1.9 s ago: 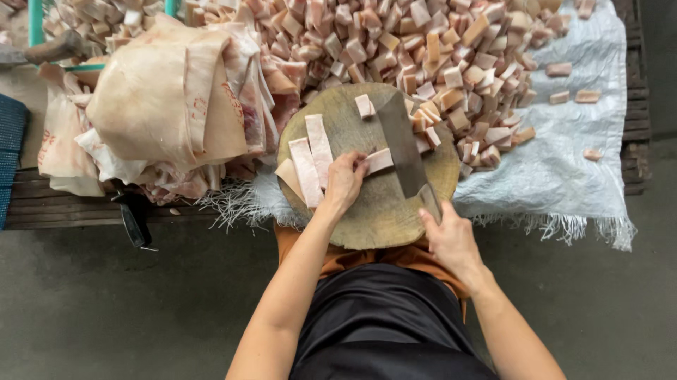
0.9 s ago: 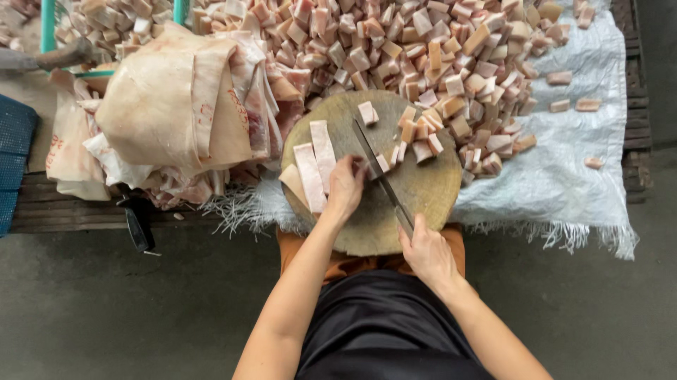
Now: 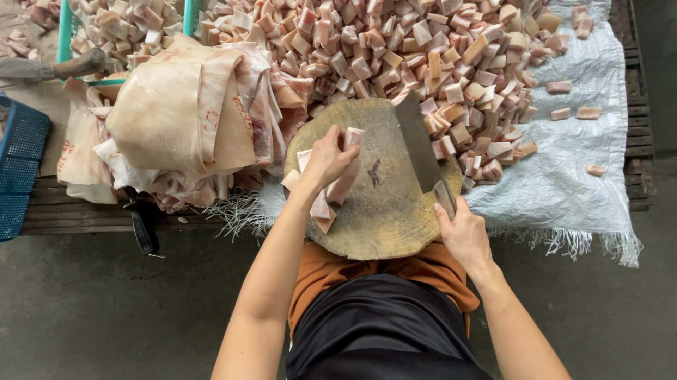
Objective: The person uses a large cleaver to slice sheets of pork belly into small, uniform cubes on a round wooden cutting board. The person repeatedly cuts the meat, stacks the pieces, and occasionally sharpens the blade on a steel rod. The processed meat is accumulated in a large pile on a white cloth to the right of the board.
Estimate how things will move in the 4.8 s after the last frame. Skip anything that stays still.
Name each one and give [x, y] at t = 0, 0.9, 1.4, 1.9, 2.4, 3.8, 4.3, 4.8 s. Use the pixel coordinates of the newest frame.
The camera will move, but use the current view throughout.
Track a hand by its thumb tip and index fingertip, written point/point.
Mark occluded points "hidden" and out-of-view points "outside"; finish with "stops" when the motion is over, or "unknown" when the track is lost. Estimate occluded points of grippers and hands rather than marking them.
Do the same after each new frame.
large cleaver with wooden handle: [420, 148] [396, 151] [405, 124] [436, 100] [416, 95] [369, 176] [411, 166] [406, 150]
long pale pork strip: [345, 166] [365, 163] [367, 167] [372, 165] [370, 169] hidden hidden hidden
long pink pork strip: [310, 174] [310, 174] [310, 174] [310, 174] [310, 174] [314, 175] [340, 162] [353, 175]
left hand: [356, 146]/[345, 137] [342, 171]/[337, 165] [348, 173]/[344, 169] [355, 173]/[351, 169] [360, 171]/[356, 166] [327, 188]/[305, 183] [346, 175]/[344, 175] [334, 181]/[330, 176]
right hand: [435, 205]/[445, 204] [412, 207]/[428, 196] [417, 205]/[428, 206] [427, 208]/[437, 199] [430, 200]/[439, 193] [401, 238]/[410, 229] [433, 229]/[445, 218] [427, 218]/[435, 210]

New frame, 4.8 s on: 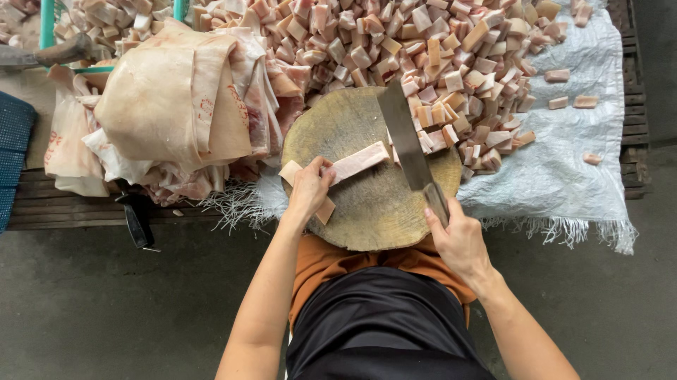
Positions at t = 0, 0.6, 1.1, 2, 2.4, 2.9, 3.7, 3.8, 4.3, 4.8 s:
large cleaver with wooden handle: [406, 140] [384, 136] [381, 147] [388, 114] [389, 123] [373, 154] [408, 162] [409, 161] [400, 135] [382, 149]
long pink pork strip: [355, 164] [351, 169] [349, 171] [358, 174] [363, 171] [358, 178] hidden hidden hidden hidden
pork strip with tan skin: [305, 190] [305, 190] [305, 190] [305, 190] [305, 190] [305, 190] [314, 164] [339, 152] [357, 176] [348, 179]
left hand: [333, 172]/[329, 168] [335, 177]/[328, 171] [338, 176]/[332, 171] [351, 177]/[346, 173] [351, 172]/[352, 167] [359, 174]/[354, 163] [326, 170]/[324, 149] [335, 178]/[344, 165] [345, 191]/[337, 172] [336, 179]/[331, 174]
right hand: [427, 209]/[435, 201] [411, 200]/[420, 194] [407, 211]/[419, 205] [400, 207]/[407, 199] [410, 203]/[419, 200] [399, 209]/[407, 210] [433, 223]/[444, 217] [434, 222]/[445, 217] [421, 209]/[431, 199] [405, 212]/[417, 212]

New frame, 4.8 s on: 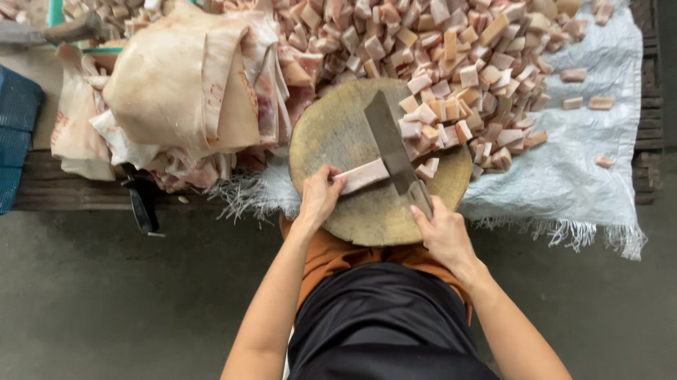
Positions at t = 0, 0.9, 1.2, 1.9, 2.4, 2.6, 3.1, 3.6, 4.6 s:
large cleaver with wooden handle: [391, 148] [394, 114] [388, 153] [392, 147] [493, 153] [485, 149] [473, 137] [490, 127] [457, 135]
bunch of pork cubes: [434, 127] [434, 127] [434, 127] [434, 127] [433, 127] [444, 90] [431, 17] hidden hidden
square sheet of pork belly: [159, 83] [159, 83] [159, 83] [159, 83] [159, 83] [159, 83] [159, 83] [159, 83] [99, 106]
left hand: [343, 176]/[338, 172] [355, 174]/[351, 172] [355, 172]/[353, 169] [357, 178]/[352, 166] [447, 178]/[427, 138] [441, 129]/[457, 101] [418, 51]/[450, 16] [365, 32]/[372, 25] [84, 99]/[83, 73]
right hand: [414, 211]/[425, 211] [407, 209]/[419, 197] [411, 210]/[420, 210] [414, 217]/[418, 210] [476, 221]/[483, 220] [468, 216]/[473, 218] [466, 201]/[476, 197] [476, 198]/[480, 196] [461, 202]/[473, 198]

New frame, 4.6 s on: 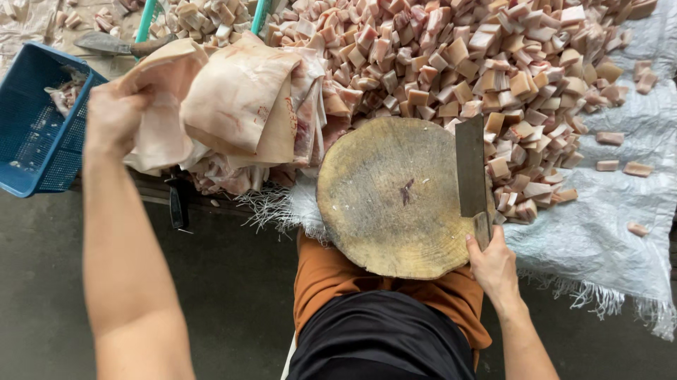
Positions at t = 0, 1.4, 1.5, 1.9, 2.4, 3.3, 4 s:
large cleaver with wooden handle: [472, 171] [473, 169] [474, 170] [468, 167] [438, 154] [416, 133] [445, 150]
square sheet of pork belly: [159, 106] [405, 176] [415, 175] [393, 198] [393, 202] [389, 206] [392, 215]
left hand: [148, 98]/[152, 78] [412, 187]/[415, 153] [415, 176]/[427, 147] [356, 163]/[348, 151] [354, 172]/[350, 155] [413, 170]/[407, 166] [384, 199]/[400, 188]
right hand: [469, 236]/[481, 234] [464, 232]/[480, 230] [464, 232]/[478, 232] [464, 226]/[479, 218] [450, 220]/[459, 216] [425, 181]/[443, 177] [447, 203]/[457, 203]

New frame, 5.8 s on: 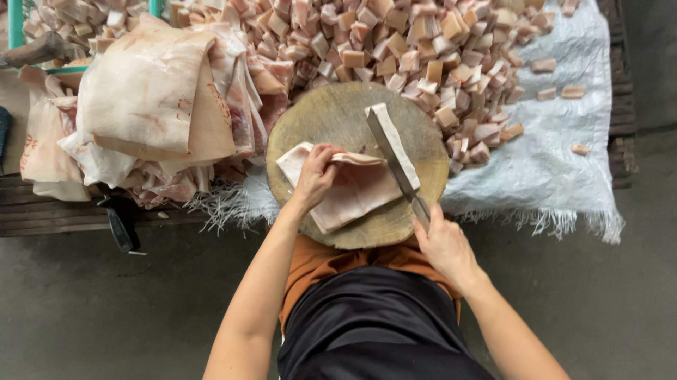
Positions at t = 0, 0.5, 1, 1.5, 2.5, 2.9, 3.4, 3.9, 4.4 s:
large cleaver with wooden handle: [392, 158] [388, 117] [406, 118] [376, 124] [386, 118] [504, 33] [478, 73] [491, 72] [464, 95]
steel sharpening rod with black handle: [118, 216] [118, 216] [118, 216] [113, 188] [182, 232] [348, 127] [359, 131] [367, 142] [348, 144]
square sheet of pork belly: [343, 186] [333, 190] [335, 157] [335, 165] stops
left hand: [335, 164]/[342, 155] [307, 187]/[312, 176] [334, 113]/[337, 86] [119, 208]/[101, 205] [210, 323]/[198, 312] [302, 238]/[303, 228] [305, 239]/[304, 227] [310, 248]/[298, 238] [302, 251]/[292, 242]
right hand: [416, 217]/[430, 209] [403, 174]/[420, 163] [424, 195]/[435, 183] [394, 187]/[409, 174] [401, 168]/[422, 151] [446, 138]/[466, 119] [450, 164]/[463, 140] [457, 162]/[459, 151] [452, 178]/[453, 162]

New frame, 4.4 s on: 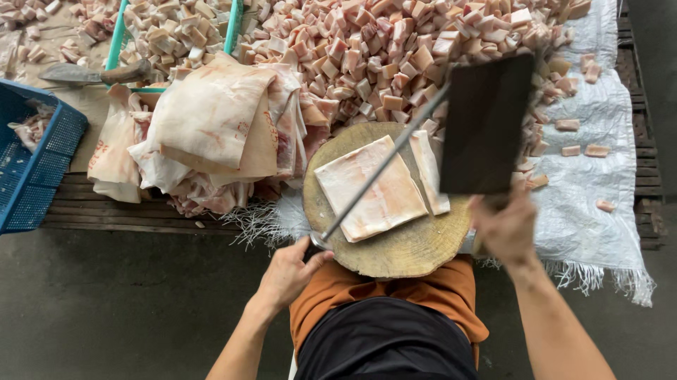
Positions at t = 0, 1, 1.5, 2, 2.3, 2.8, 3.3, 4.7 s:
large cleaver with wooden handle: [487, 129] [449, 157] [451, 168] [431, 168] [423, 178] [436, 171] [433, 180] [509, 142]
steel sharpening rod with black handle: [383, 164] [382, 179] [389, 157] [381, 154] [383, 170] [388, 163] [386, 171] [408, 206]
left hand: [332, 255]/[323, 248] [334, 260]/[320, 252] [331, 259]/[322, 249] [328, 252]/[320, 246] [334, 257]/[321, 256] [335, 249]/[324, 250] [316, 249]/[291, 246] [326, 273]/[301, 263]
right hand: [475, 199]/[476, 186] [461, 219]/[467, 191] [472, 227]/[469, 215] [457, 225]/[459, 197] [445, 238]/[451, 215] [455, 235]/[463, 208] [450, 251]/[467, 205] [484, 205]/[486, 190]

